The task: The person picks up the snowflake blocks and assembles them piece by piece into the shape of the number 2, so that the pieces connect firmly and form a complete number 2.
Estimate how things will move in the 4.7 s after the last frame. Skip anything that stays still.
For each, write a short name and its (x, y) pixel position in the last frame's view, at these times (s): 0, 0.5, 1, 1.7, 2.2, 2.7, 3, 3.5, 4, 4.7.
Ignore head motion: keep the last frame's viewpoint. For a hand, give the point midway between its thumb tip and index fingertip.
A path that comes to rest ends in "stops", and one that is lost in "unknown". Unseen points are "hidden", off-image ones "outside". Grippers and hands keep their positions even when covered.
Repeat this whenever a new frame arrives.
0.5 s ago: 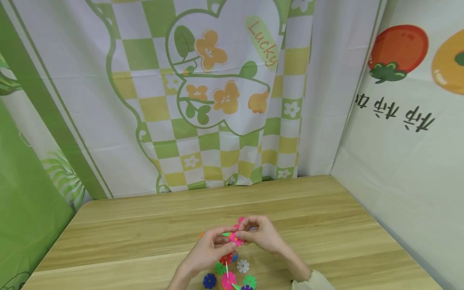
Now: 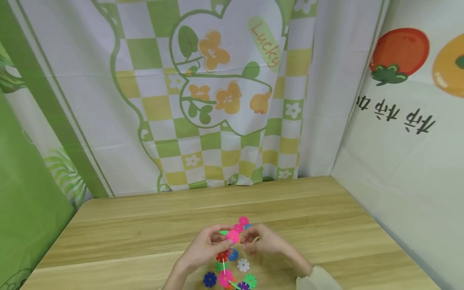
white snowflake block: (244, 265) (242, 264) (244, 262) (247, 249) (244, 239) (242, 238) (241, 237) (238, 233) (237, 232) (237, 239)
right hand: (245, 244) (245, 262) (246, 262) (250, 245) (246, 236) (243, 234) (242, 234) (241, 233) (241, 232) (239, 238)

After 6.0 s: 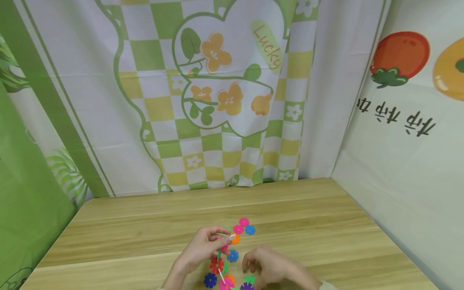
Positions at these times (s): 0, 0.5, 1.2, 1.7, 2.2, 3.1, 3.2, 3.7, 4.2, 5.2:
green snowflake block: (250, 280) (251, 278) (245, 245) (243, 234) (242, 235) (240, 232) (240, 232) (240, 232) (237, 237) (234, 235)
right hand: (252, 279) (253, 279) (248, 242) (246, 232) (243, 230) (245, 230) (245, 231) (244, 231) (242, 232) (251, 228)

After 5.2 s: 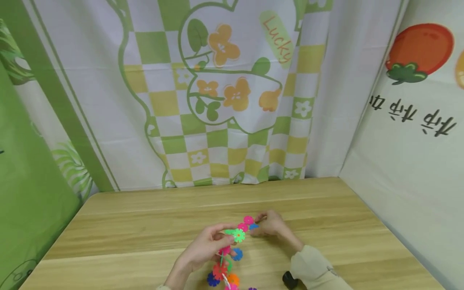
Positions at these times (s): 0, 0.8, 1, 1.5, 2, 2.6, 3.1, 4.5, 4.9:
green snowflake block: (239, 235) (238, 236) (237, 236) (237, 235) (237, 237) (240, 241) (239, 242) (240, 242) (243, 251)
blue snowflake block: (254, 227) (258, 232) (258, 231) (251, 230) (250, 232) (250, 235) (249, 237) (247, 236) (249, 242)
left hand: (240, 232) (240, 232) (239, 232) (237, 232) (237, 233) (240, 239) (240, 240) (240, 241) (247, 249)
right hand: (256, 227) (261, 228) (260, 227) (255, 225) (253, 231) (254, 234) (255, 236) (252, 237) (253, 242)

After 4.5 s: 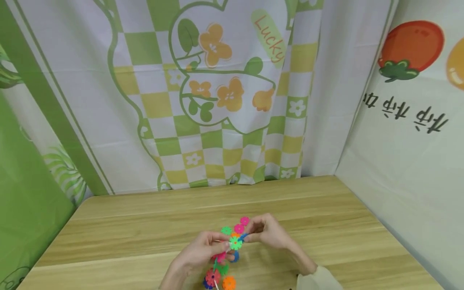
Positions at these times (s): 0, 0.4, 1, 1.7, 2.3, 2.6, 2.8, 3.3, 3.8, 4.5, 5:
multicolored snowflake block chain: (214, 274) (222, 271) (221, 270) (217, 267) (217, 266) (217, 266) (217, 265) (216, 264) (214, 260) stops
green snowflake block: (236, 243) (238, 252) (235, 251) (232, 250) (232, 249) (231, 248) (231, 248) (230, 247) stops
blue snowflake block: (243, 237) (245, 243) (240, 242) (237, 241) (237, 240) (236, 239) (236, 239) stops
pink snowflake block: (244, 221) (244, 221) (244, 221) (244, 221) (245, 219) (247, 218) (247, 217) (249, 220) (248, 222) (245, 226) (244, 231)
left hand: (236, 243) (242, 250) (240, 247) (237, 244) (237, 244) (236, 243) (235, 243) (234, 241) stops
right hand: (248, 238) (248, 243) (251, 222) (249, 219) (249, 220) (250, 218) (252, 217) (254, 217) (255, 220) (250, 222) (248, 226)

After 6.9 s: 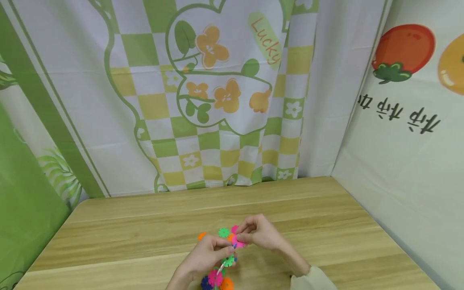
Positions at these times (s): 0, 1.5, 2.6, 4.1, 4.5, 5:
left hand: (239, 249) (234, 239) (234, 239) (235, 240) (235, 239) (236, 236)
right hand: (240, 235) (239, 229) (246, 227) stops

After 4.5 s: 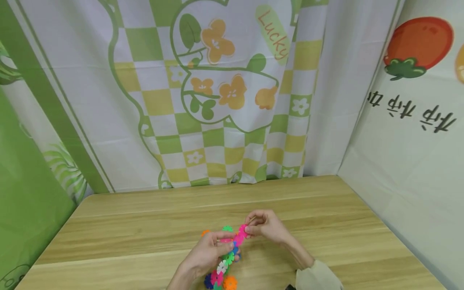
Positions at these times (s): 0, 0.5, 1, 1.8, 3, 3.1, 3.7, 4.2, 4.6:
right hand: (248, 227) (247, 225) (247, 224) (241, 231) (242, 233) (243, 231) (252, 218) (250, 214) (248, 216)

